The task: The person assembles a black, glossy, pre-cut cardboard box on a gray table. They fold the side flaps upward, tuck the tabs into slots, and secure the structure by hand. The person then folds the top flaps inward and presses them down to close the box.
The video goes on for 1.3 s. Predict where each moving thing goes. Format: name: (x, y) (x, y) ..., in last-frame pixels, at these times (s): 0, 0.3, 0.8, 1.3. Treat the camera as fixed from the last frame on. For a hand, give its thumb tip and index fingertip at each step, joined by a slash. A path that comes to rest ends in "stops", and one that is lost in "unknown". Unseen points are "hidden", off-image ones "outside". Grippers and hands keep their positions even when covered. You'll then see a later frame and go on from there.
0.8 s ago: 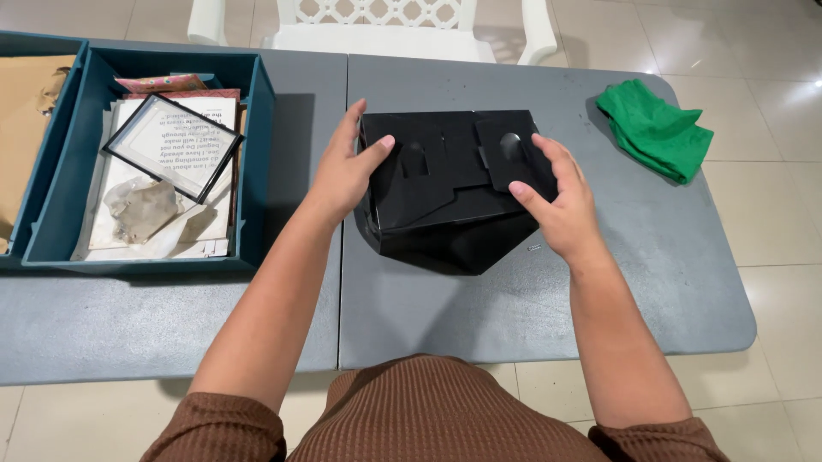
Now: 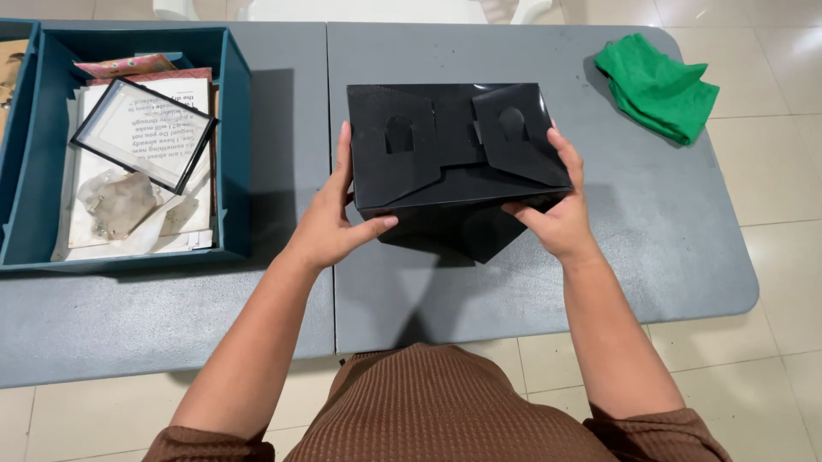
black glossy cardboard box: (456, 163) (470, 167) (461, 173) (477, 169)
left hand: (393, 222)/(339, 121) (413, 218)/(354, 129) (406, 231)/(367, 158) (419, 244)/(371, 192)
right hand: (509, 211)/(549, 133) (510, 212)/(564, 138) (513, 225)/(534, 172) (540, 212)/(560, 157)

